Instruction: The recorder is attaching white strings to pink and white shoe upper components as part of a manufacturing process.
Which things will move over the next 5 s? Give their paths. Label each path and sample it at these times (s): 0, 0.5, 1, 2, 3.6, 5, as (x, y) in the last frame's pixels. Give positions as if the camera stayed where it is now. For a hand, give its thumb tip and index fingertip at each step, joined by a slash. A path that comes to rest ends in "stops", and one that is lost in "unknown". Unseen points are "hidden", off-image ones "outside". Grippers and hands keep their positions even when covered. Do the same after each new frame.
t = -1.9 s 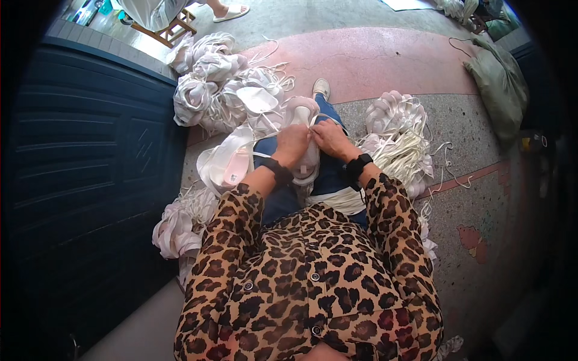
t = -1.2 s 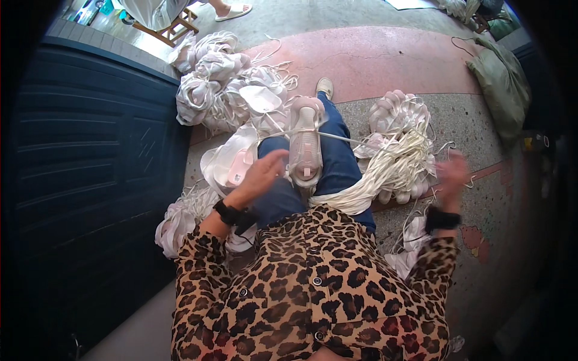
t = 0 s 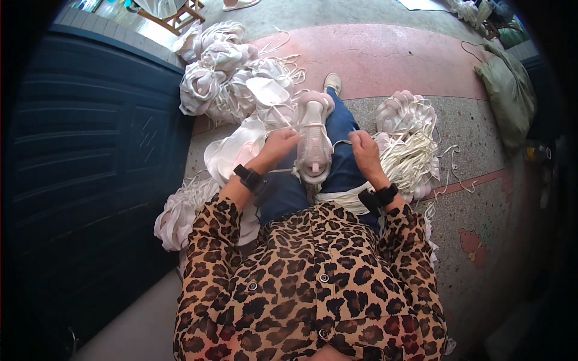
white shoelace: (312, 126) (304, 122) (314, 123) (303, 129) (318, 140) (388, 111)
left hand: (301, 136)/(300, 140) (300, 126)/(298, 126) (303, 126)/(301, 127) (301, 137)/(303, 127) (316, 149)/(315, 146) (303, 120)/(306, 113)
right hand: (351, 136)/(350, 137) (312, 123)/(315, 119) (321, 113)/(320, 118) (303, 134)/(311, 134) (323, 148)/(312, 147) unknown

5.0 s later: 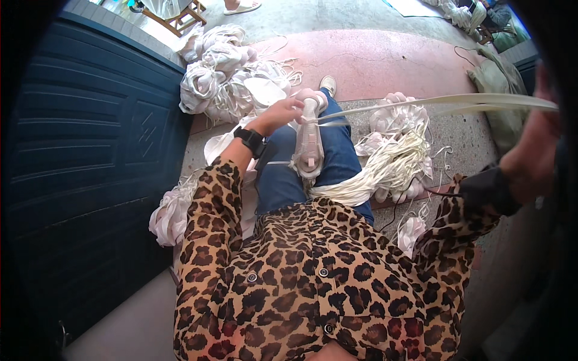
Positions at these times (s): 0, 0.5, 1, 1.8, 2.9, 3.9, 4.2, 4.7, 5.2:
white shoelace: (379, 106) (389, 106) (398, 76) (351, 104) (310, 121) (310, 119) (309, 120) (310, 123) (328, 120)
left hand: (301, 114)/(304, 108) (313, 115)/(312, 111) (302, 128)/(298, 126) (204, 81)/(210, 86) (290, 138)/(293, 141) (298, 125)/(293, 127) (300, 135)/(295, 129) (294, 133)/(297, 131) (318, 117)/(322, 109)

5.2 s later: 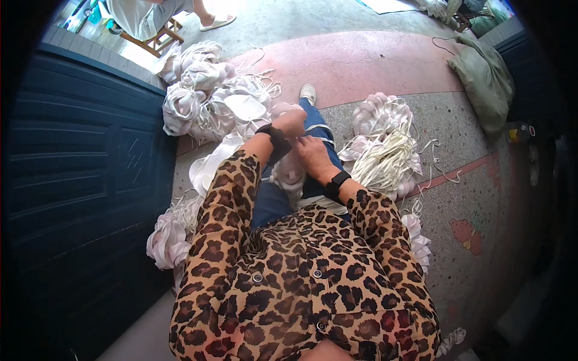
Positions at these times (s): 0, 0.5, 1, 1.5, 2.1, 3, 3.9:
white shoelace: (309, 131) (311, 125) (304, 127) (296, 138) (287, 135) (349, 102) (294, 141)
left hand: (299, 129)/(302, 120) (304, 130)/(302, 117) (275, 132)/(276, 126) (279, 138)/(280, 132) (274, 137)/(273, 137) (323, 152)/(324, 150) (185, 126)/(190, 123)
right hand: (299, 150)/(296, 142) (345, 111)/(342, 110) (368, 95)/(362, 97) (289, 147)/(291, 146) (282, 146)/(285, 144) unknown

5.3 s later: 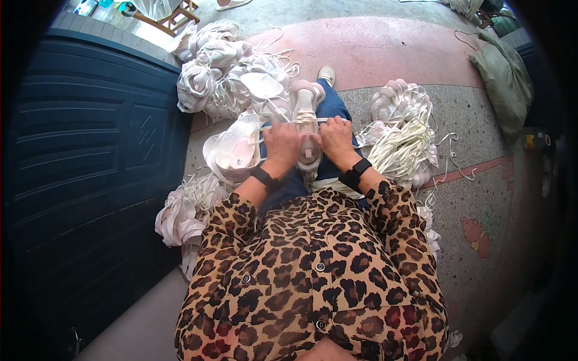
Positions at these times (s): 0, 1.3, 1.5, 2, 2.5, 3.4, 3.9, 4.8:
white shoelace: (307, 120) (308, 119) (309, 120) (308, 120) (309, 122) (339, 124) (341, 132) (330, 131)
left hand: (299, 135)/(293, 131) (294, 115)/(296, 113) (293, 121)/(292, 115) (306, 135)/(302, 126) (290, 118)/(289, 124) (296, 117)/(295, 119) (300, 127)/(293, 130) (300, 130)/(298, 130)
right hand: (317, 134)/(324, 134) (317, 131)/(317, 129) (302, 158)/(297, 153) (306, 127)/(302, 128) (335, 110)/(328, 123) (546, 131)/(545, 148) (516, 166)/(499, 174) (445, 137)/(419, 125)

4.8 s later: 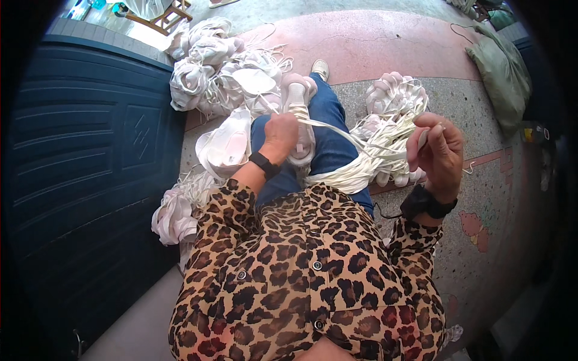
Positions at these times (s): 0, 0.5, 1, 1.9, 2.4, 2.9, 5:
white shoelace: (321, 125) (320, 128) (320, 123) (285, 117) (301, 117) (304, 116) (293, 112)
left hand: (292, 125)/(289, 125) (290, 111)/(289, 117) (286, 114)/(288, 113) (107, 69)/(112, 72) (292, 124)/(289, 124) (299, 127)/(297, 129) (173, 38)/(181, 38)
right hand: (439, 129)/(412, 117) (441, 124)/(416, 117) (520, 154)/(515, 154) (304, 151)/(305, 158) (302, 150)/(303, 159) (301, 150)/(304, 159) (309, 124)/(310, 123)

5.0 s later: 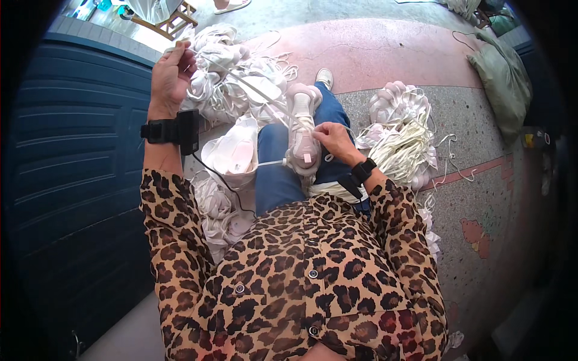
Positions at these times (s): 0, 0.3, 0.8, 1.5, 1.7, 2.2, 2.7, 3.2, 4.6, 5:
white shoelace: (300, 123) (300, 124) (299, 124) (297, 127) (280, 136) (300, 128) (303, 130) (303, 129) (304, 130) (299, 129)
left hand: (181, 45)/(189, 46) (176, 50)/(185, 50) (244, 111)/(238, 95) (270, 132)/(266, 108) (165, 155)/(156, 136) (244, 138)/(245, 128) (289, 141)/(285, 138) (271, 141)/(272, 139) (280, 146)/(282, 142) (240, 125)/(244, 119)
right hand: (315, 135)/(315, 133) (315, 138)/(316, 137) (310, 132)/(309, 127) (305, 132)/(303, 120) (299, 125)/(296, 112) (346, 97)/(349, 86) (360, 126)/(358, 118) (323, 130)/(324, 129) (335, 126)/(334, 122) (346, 105)/(337, 99)

